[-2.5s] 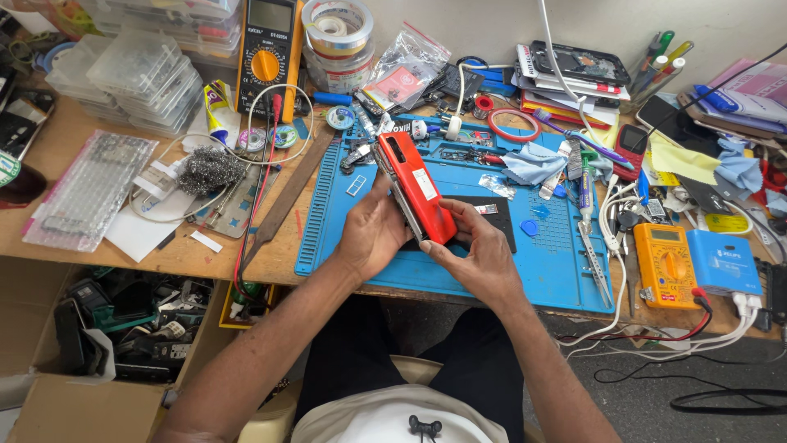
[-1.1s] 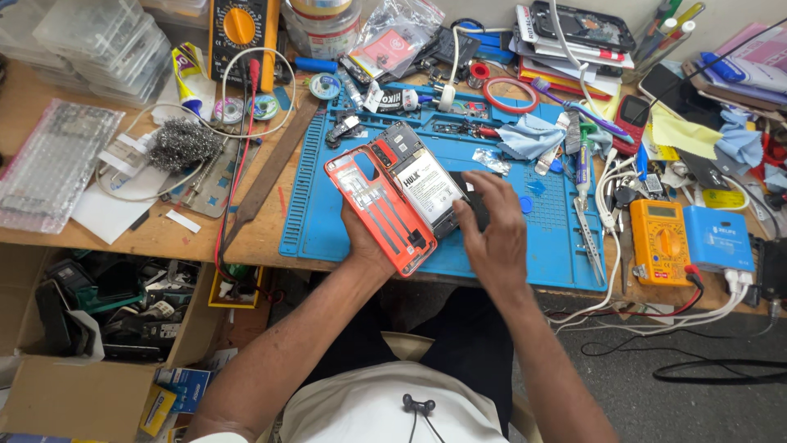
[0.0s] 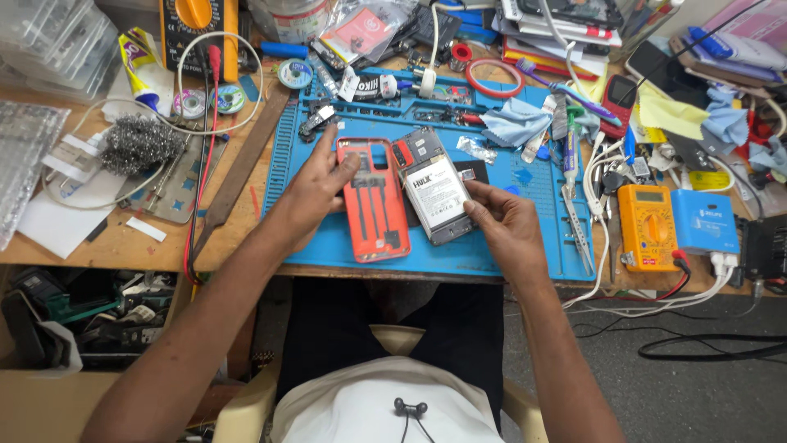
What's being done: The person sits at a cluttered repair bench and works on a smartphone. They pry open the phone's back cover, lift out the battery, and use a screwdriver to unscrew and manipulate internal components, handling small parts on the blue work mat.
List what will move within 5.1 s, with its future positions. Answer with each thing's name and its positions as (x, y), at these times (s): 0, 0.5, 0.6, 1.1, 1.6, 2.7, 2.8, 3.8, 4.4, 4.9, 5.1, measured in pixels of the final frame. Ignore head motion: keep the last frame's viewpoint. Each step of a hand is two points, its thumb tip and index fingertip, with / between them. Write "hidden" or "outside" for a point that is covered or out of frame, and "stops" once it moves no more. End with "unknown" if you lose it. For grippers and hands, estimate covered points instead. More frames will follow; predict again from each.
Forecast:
smartphone body with battery: (433, 186) (429, 190) (434, 192) (434, 192) (434, 192) (434, 192) (434, 192) (434, 192) (434, 192) (430, 202) (430, 204)
black precision screwdriver: hidden hidden hidden hidden hidden (672, 166) (678, 159) (485, 140) (460, 151) (443, 157) (439, 156)
left hand: (356, 156)/(335, 126) (360, 199)/(336, 155) (348, 223)/(341, 175) (333, 231)/(315, 190) (320, 229)/(299, 191) (343, 227)/(327, 182) (351, 228)/(335, 183) (401, 180)/(403, 162) (369, 157)/(372, 137) (386, 191)/(407, 168) (385, 190)/(408, 169)
right hand: (462, 202)/(464, 180) (457, 210)/(462, 191) (485, 205)/(490, 186) (617, 173)/(615, 160) (592, 177)/(593, 178) (645, 152)/(652, 171) (695, 141)/(689, 145) (465, 160)/(531, 108) (441, 170)/(491, 120) (429, 177)/(466, 124) (423, 175)/(458, 128)

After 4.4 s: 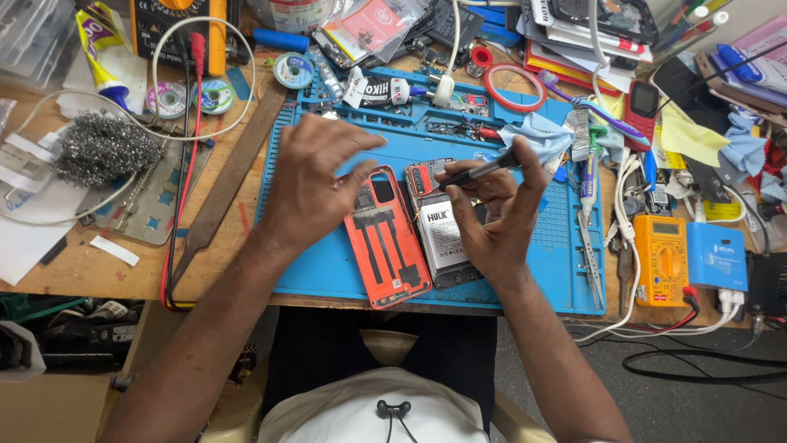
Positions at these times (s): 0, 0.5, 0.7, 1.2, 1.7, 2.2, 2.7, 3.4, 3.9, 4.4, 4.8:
black precision screwdriver: (477, 171) (456, 175) (452, 173) (440, 162) (428, 163) (436, 166) (438, 161) (434, 162) (433, 159) (439, 153) (452, 153)
left hand: (375, 168)/(379, 146) (390, 203)/(413, 180) (389, 202)/(414, 181) (410, 171)/(428, 142) (420, 185)/(430, 143) (437, 201)/(457, 125) (426, 197)/(434, 130) (427, 193)/(445, 129) (420, 193)/(436, 129) (414, 164)/(421, 123) (409, 191)/(413, 177)
right hand: (452, 187)/(517, 142) (438, 192)/(487, 143) (431, 190)/(477, 146) (430, 182)/(450, 132) (422, 177)/(427, 139) (433, 178)/(443, 136) (429, 184)/(446, 137) (425, 186)/(435, 142) (416, 187)/(436, 130) (426, 181)/(455, 112) (437, 173)/(479, 106)

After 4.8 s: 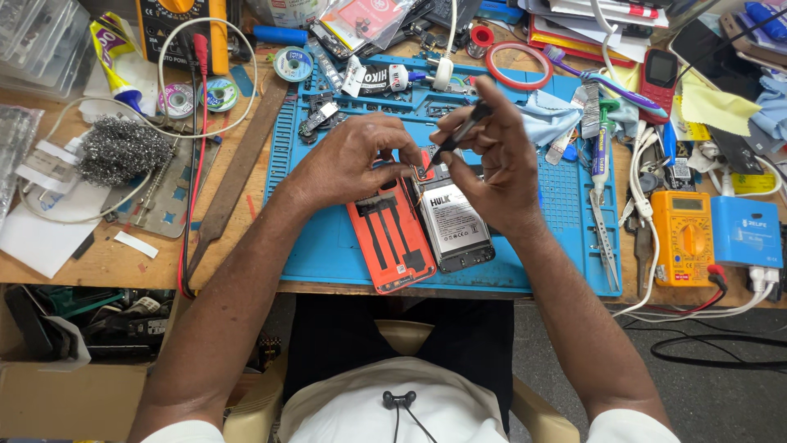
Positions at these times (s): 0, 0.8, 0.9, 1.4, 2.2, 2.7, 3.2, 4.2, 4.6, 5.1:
black precision screwdriver: (455, 137) (445, 150) (445, 150) (441, 153) (446, 142) (467, 134) (468, 137) (459, 139) stops
left hand: (415, 178)/(418, 164) (420, 172)/(436, 116) (421, 177)/(438, 117) (435, 182)/(452, 112) (413, 150)/(421, 130) (412, 175)/(422, 148) (415, 179)/(426, 165) (450, 165)/(478, 111) (457, 177)/(473, 104) (456, 169)/(479, 115)
right hand: (442, 159)/(479, 86) (430, 169)/(448, 110) (431, 170)/(447, 108) (432, 176)/(442, 116) (432, 172)/(456, 97) (452, 152)/(482, 82) (455, 149)/(474, 91) (456, 156)/(466, 102) stops

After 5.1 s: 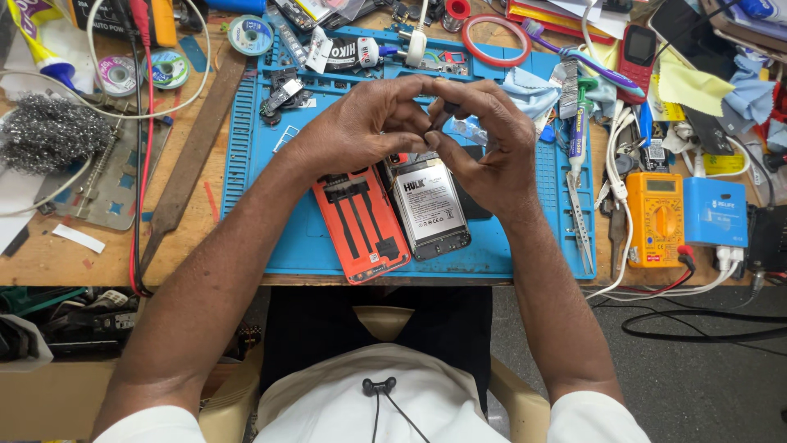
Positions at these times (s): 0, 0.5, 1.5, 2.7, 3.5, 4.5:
black precision screwdriver: (438, 123) (434, 122) (457, 111) (469, 109) (465, 124) (453, 111)
left hand: (432, 151)/(454, 93) (432, 164)/(450, 86) (402, 122)/(401, 107) (410, 164)/(419, 135) (411, 163)/(418, 136) (454, 145)/(465, 128)
right hand: (429, 139)/(440, 85) (431, 140)/(440, 77) (444, 130)/(481, 55) (439, 127)/(473, 65) (456, 138)/(459, 87) (455, 175)/(465, 165)

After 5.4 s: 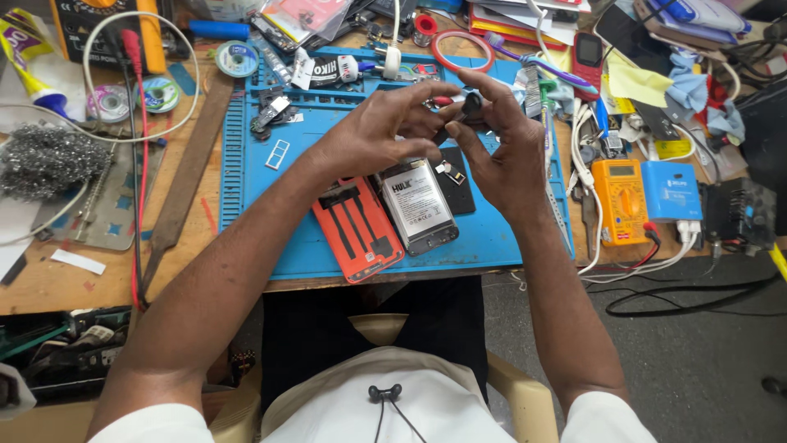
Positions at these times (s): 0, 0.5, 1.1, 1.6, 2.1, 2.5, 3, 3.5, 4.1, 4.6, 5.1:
black precision screwdriver: (457, 119) (468, 122) (449, 105) (455, 104) (456, 107) (449, 113) (444, 120) (451, 124) (454, 114) (479, 108) (458, 121)
left hand: (445, 156)/(467, 84) (447, 145)/(451, 124) (444, 136)/(439, 112) (462, 129)/(460, 102) (458, 134)/(457, 108) (444, 138)/(454, 102) (438, 154)/(434, 108) (411, 120)/(419, 91) (400, 146)/(400, 119) (408, 168)/(410, 145) (409, 169)/(410, 148)
right hand: (446, 125)/(457, 75) (460, 148)/(460, 134) (443, 171)/(451, 161) (437, 175)/(439, 161) (459, 146)/(458, 139) (449, 118)/(469, 63) (438, 133)/(451, 74) (436, 147)/(468, 77) (441, 125)/(481, 72) (461, 118)/(514, 71) (444, 129)/(476, 76)

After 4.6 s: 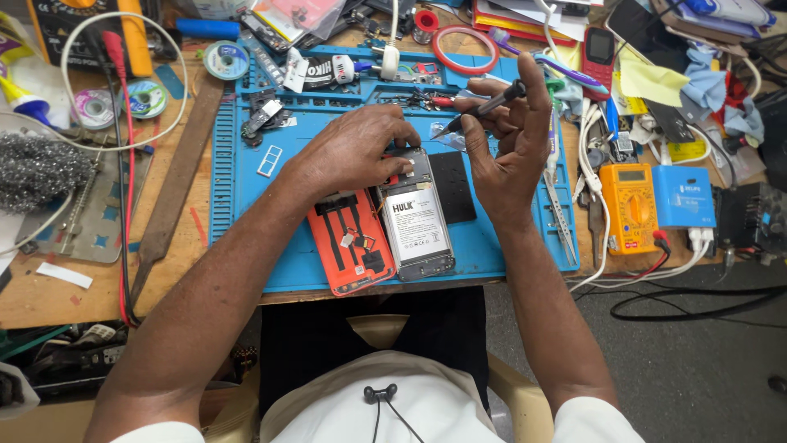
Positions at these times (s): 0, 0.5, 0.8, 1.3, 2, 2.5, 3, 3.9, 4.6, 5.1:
black precision screwdriver: (482, 108) (459, 123) (456, 125) (451, 121) (449, 115) (451, 120) (461, 118) (458, 124) (438, 118) (436, 116)
left hand: (408, 170)/(410, 146) (409, 170)/(411, 148) (410, 170)/(412, 148) (409, 166)/(417, 145) (443, 140)/(452, 90) (446, 133)/(471, 75) (430, 131)/(452, 71) (401, 156)/(398, 145) (411, 175)/(402, 148) (409, 167)/(405, 141)
right hand: (463, 119)/(519, 70) (445, 130)/(479, 76) (436, 135)/(472, 81) (439, 131)/(465, 75) (439, 127)/(464, 71) (431, 134)/(465, 74) (446, 135)/(495, 62) (442, 130)/(492, 75) (422, 127)/(442, 69) (429, 121)/(438, 55)

